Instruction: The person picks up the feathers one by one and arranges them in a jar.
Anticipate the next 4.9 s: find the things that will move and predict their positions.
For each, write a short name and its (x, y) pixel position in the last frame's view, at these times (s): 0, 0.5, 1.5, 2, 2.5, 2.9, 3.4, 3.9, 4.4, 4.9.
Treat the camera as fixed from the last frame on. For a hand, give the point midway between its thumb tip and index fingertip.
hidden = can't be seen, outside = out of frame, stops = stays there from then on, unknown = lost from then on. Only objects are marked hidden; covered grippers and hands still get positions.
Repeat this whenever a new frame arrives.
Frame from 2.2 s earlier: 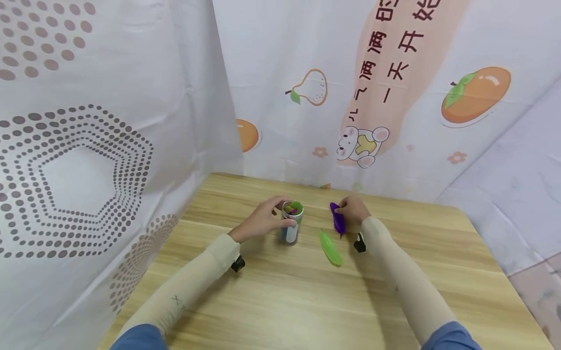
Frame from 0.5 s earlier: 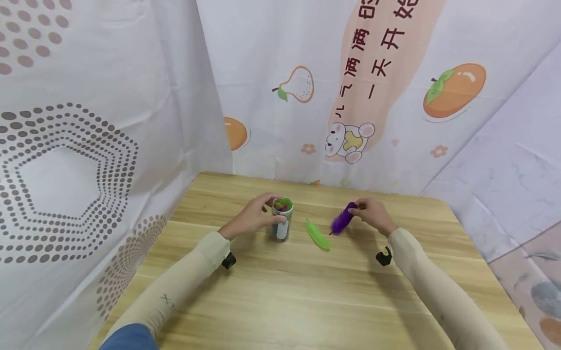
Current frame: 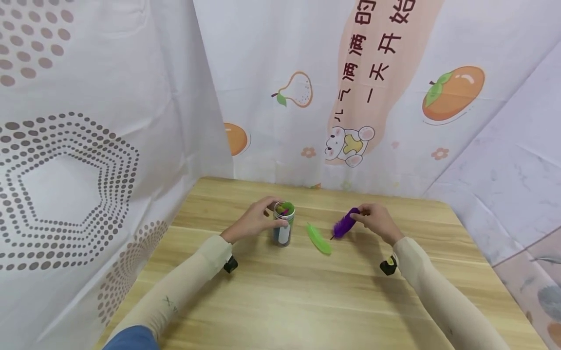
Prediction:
purple feather: (345, 224) (345, 220) (340, 216) (338, 216) (335, 214) (333, 213) (329, 208) (324, 202) (319, 197) (309, 198)
right hand: (353, 218) (355, 215) (349, 213) (349, 212) (344, 211) (341, 209) (338, 204) (335, 198) (331, 194) (319, 195)

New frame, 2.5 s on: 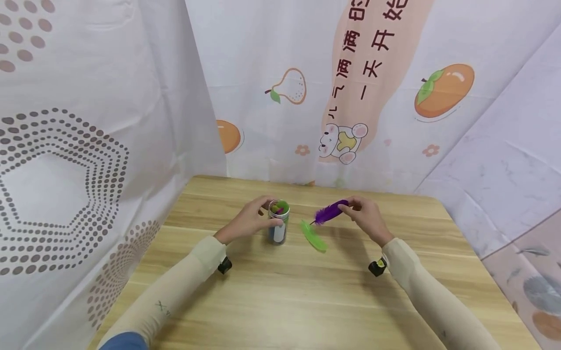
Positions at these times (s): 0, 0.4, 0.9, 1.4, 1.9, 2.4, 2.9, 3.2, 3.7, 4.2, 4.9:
purple feather: (330, 211) (328, 210) (324, 205) (319, 200) (313, 194) (304, 195) (289, 204) (284, 207) (280, 210) stops
right hand: (339, 208) (336, 207) (333, 202) (330, 196) (326, 192) (314, 192) (301, 200) (292, 203) (280, 209) (278, 209) (289, 206)

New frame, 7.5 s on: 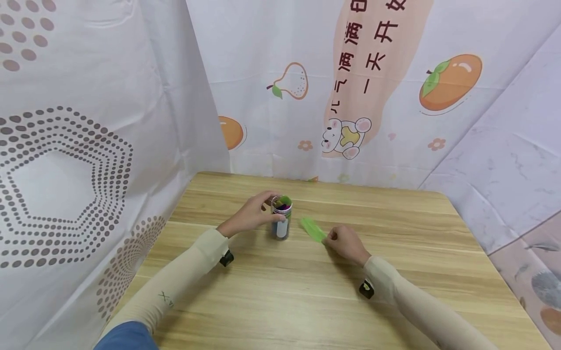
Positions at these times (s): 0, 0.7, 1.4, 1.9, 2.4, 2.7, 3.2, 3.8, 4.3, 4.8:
green feather: (313, 229) (318, 223) (322, 216) (324, 205) (325, 203) (326, 200) (324, 197) (321, 194) (317, 193) (311, 192)
right hand: (326, 244) (332, 233) (336, 223) (339, 215) (340, 211) (341, 208) (340, 204) (338, 200) (334, 197) (328, 195)

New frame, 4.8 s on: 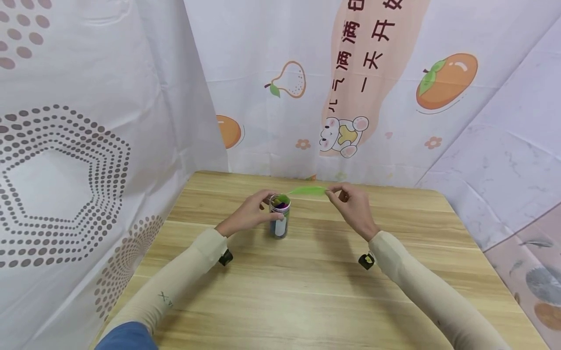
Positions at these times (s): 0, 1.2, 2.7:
green feather: (309, 191) (291, 196) (279, 207)
right hand: (326, 194) (308, 194) (276, 206)

